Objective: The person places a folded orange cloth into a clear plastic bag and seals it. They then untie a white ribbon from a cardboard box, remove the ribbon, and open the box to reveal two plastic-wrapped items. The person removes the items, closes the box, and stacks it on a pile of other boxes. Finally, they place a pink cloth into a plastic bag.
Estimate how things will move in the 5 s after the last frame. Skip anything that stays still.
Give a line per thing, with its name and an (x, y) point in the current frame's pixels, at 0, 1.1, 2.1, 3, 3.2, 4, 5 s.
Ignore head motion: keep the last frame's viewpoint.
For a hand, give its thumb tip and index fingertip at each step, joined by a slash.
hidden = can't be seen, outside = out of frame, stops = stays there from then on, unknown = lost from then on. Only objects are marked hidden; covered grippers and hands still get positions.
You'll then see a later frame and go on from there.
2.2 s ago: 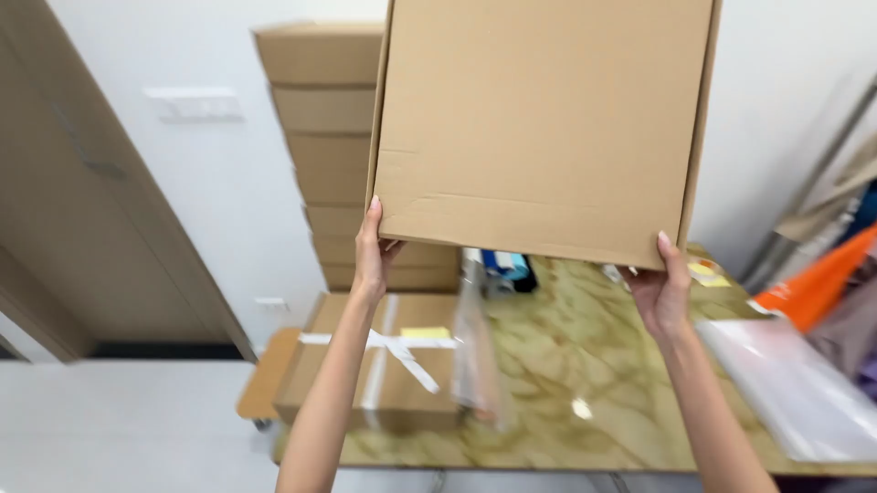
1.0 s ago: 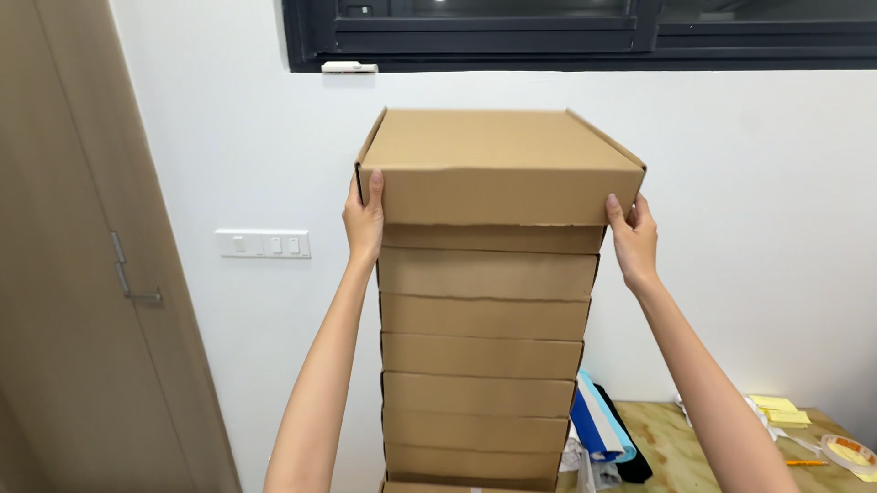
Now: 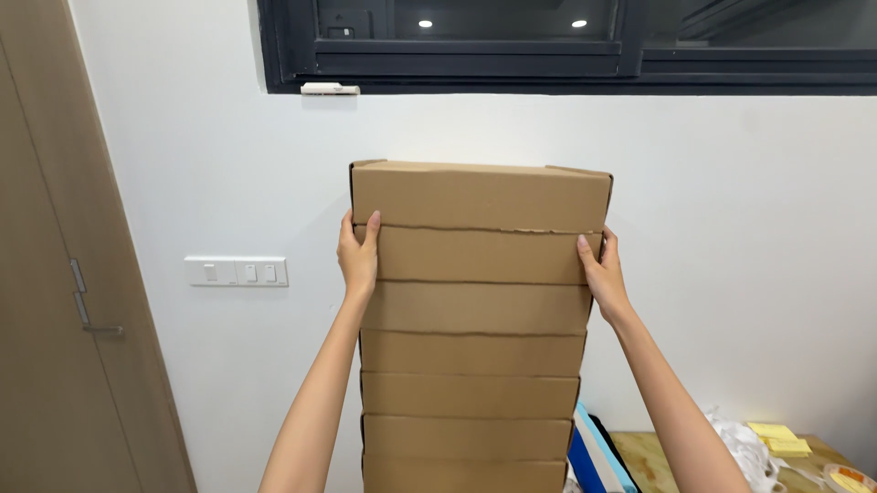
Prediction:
plain brown cardboard box: (480, 196) (492, 172) (492, 172) hidden hidden hidden hidden
left hand: (378, 213)/(357, 209) (463, 358)/(450, 346) (716, 424)/(700, 415) (650, 436)/(639, 434) outside outside outside
right hand: (580, 235)/(596, 226) (647, 371)/(671, 351) outside outside outside outside outside

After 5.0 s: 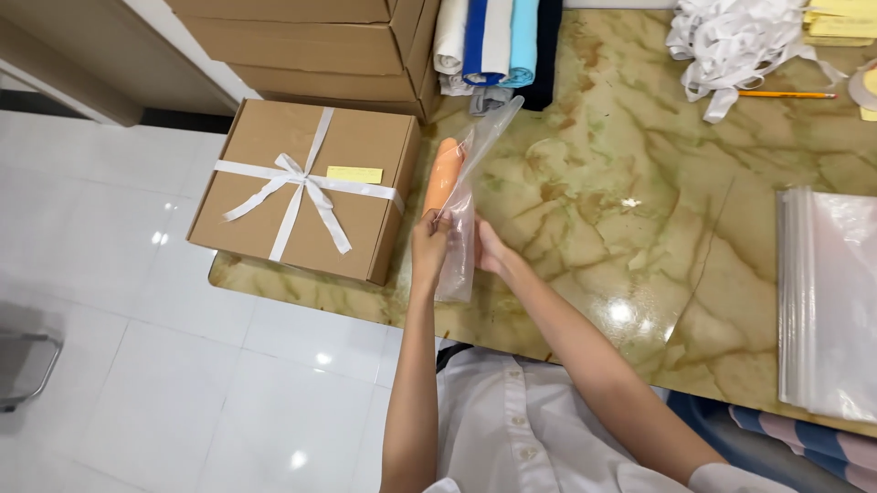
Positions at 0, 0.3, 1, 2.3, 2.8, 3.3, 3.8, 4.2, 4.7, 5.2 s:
clear plastic zip bag: (460, 199) (472, 212) (529, 241) (514, 230) (525, 228) (529, 220) (516, 220) (509, 219) (499, 220) (501, 219)
rolled orange cloth: (440, 185) (427, 200) (428, 214) (429, 201) stops
left hand: (448, 214)/(459, 219) (447, 221)/(447, 232) (477, 246)/(469, 222) (594, 220)/(595, 220) (582, 151)/(585, 140) (568, 132)/(572, 135) (471, 122)/(477, 124) (546, 169)/(517, 163) (576, 209)/(576, 202) (580, 198)/(583, 215)
right hand: (468, 208)/(453, 223) (472, 233)/(472, 195) (630, 230)/(640, 232) (598, 202)/(619, 165) (586, 175)/(585, 180) (577, 139)/(582, 153) (636, 269)/(652, 282) (586, 257)/(607, 272) (575, 214)/(587, 207) (575, 215)/(583, 224)

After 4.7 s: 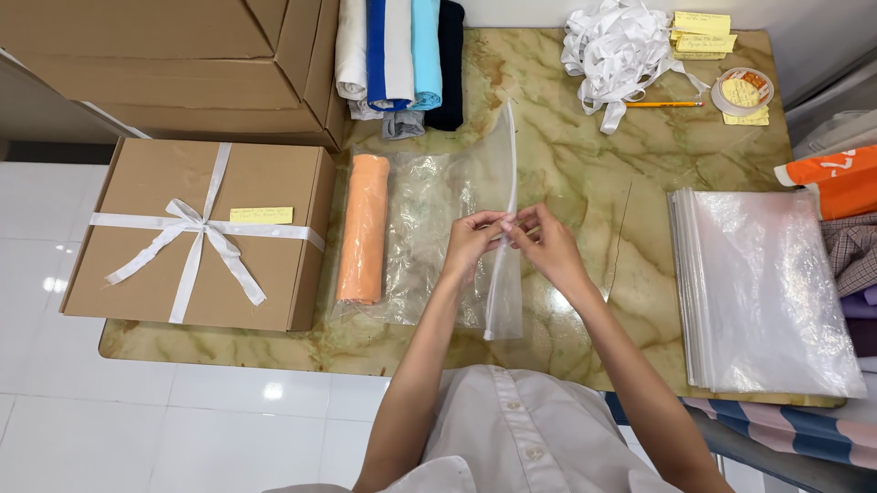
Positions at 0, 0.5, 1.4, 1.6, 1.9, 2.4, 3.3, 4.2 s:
clear plastic zip bag: (436, 240) (438, 239) (445, 235) (455, 230) (446, 234) (461, 236) (463, 247) (454, 259)
rolled orange cloth: (363, 229) (363, 229) (363, 229) (363, 229) (345, 230) (365, 233) (430, 223) (605, 217)
left hand: (509, 221)/(508, 214) (510, 211)/(516, 227) (486, 204)/(492, 212) (487, 204)/(499, 203) (368, 219)/(363, 207) (351, 235)/(345, 219) (368, 237)/(352, 223) (384, 236)/(362, 219)
right hand: (508, 228)/(519, 218) (509, 228)/(517, 236) (507, 222)/(499, 227) (465, 211)/(454, 221) (421, 229)/(411, 221) (380, 250)/(386, 233) (429, 230)/(440, 219) (602, 234)/(613, 223)

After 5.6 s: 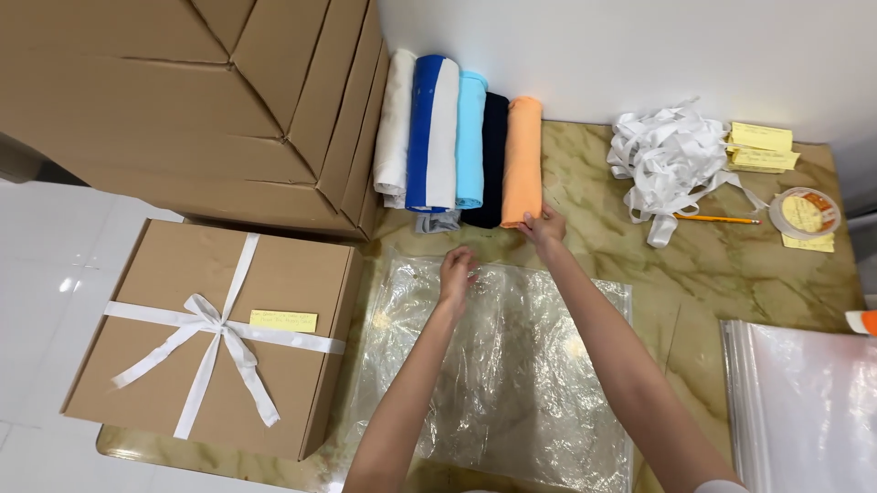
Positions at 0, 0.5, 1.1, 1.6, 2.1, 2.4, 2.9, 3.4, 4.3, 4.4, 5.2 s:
clear plastic zip bag: (493, 373) (493, 373) (493, 373) (493, 373) (493, 373) (493, 373) (476, 373) (477, 393) (468, 387) (472, 380) (448, 372)
left hand: (469, 252)/(468, 248) (499, 273)/(501, 250) (442, 278)/(429, 251) (411, 358)/(398, 331) (468, 393)/(455, 360) (410, 383)/(391, 355) (409, 382)/(390, 357) (567, 435)/(569, 439) (553, 437)/(553, 452) (551, 440)/(550, 456) (484, 412)/(475, 450)
right hand: (527, 213)/(541, 202) (505, 270)/(505, 247) (576, 309)/(594, 285) (558, 383)/(569, 353) (480, 423)/(476, 391) (552, 422)/(559, 388) (599, 456)/(604, 464) (580, 432)/(581, 429) (569, 409)/(561, 424) (581, 382)/(570, 390) (561, 345)/(571, 339)

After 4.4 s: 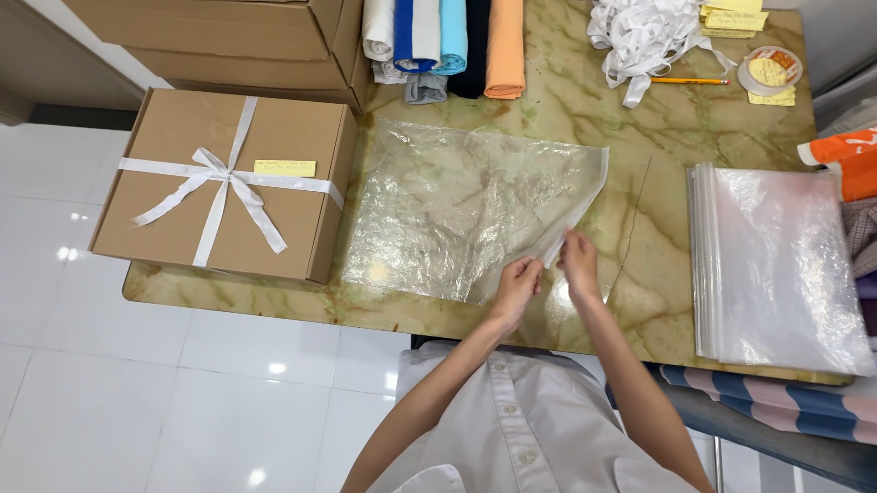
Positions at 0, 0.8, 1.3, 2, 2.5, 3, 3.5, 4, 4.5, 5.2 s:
clear plastic zip bag: (470, 215) (449, 217) (498, 225) (477, 220) (510, 222) (519, 230) (526, 230) stops
left hand: (543, 265)/(542, 277) (483, 246)/(476, 278) (392, 227)/(379, 218) (361, 218)/(360, 216) (528, 240)/(524, 240) (542, 244)/(544, 238) (502, 235)/(489, 212) (503, 238)/(490, 216) (545, 187)/(547, 168) (489, 168)/(482, 150)
right hand: (570, 229)/(560, 239) (551, 203)/(561, 201) (608, 228)/(627, 210) (445, 257)/(453, 221) (575, 219)/(576, 222) (565, 240)/(570, 242) (580, 242)/(583, 244) (556, 208)/(571, 186) (551, 211)/(568, 185) (526, 185)/(538, 163)

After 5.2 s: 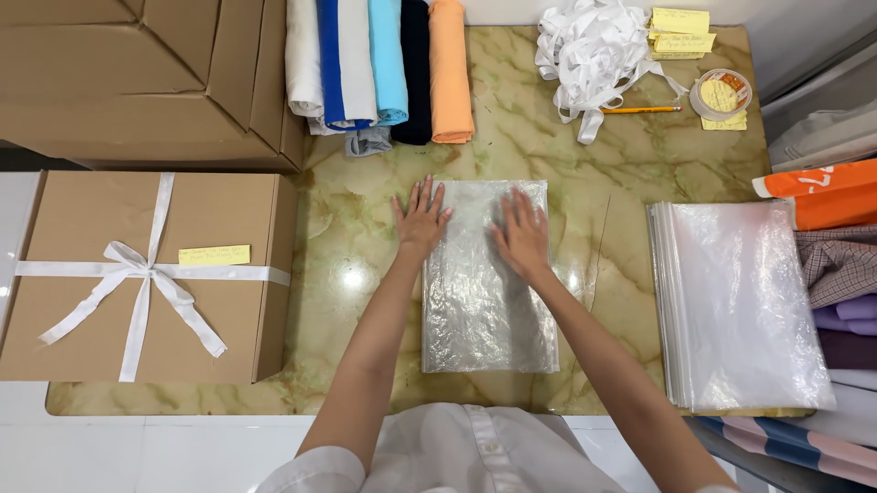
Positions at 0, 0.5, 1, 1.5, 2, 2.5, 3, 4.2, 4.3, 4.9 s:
clear plastic zip bag: (488, 275) (488, 275) (488, 275) (488, 275) (488, 275) (482, 280) (487, 273) (708, 310) (706, 307) (701, 310)
left hand: (450, 207)/(442, 185) (464, 239)/(450, 211) (455, 273)/(445, 242) (482, 302)/(472, 273) (474, 337)/(466, 306) (444, 306)/(445, 293) (430, 276)/(418, 265) (674, 323)/(674, 313) (678, 324)/(670, 319) (657, 311)/(639, 283)
right hand: (490, 225)/(501, 199) (487, 212)/(517, 179) (451, 280)/(451, 254) (503, 315)/(513, 285) (502, 316)/(511, 286) (543, 294)/(555, 281) (538, 287)/(552, 286) (765, 327)/(765, 325) (764, 326)/(765, 325) (774, 326)/(774, 317)

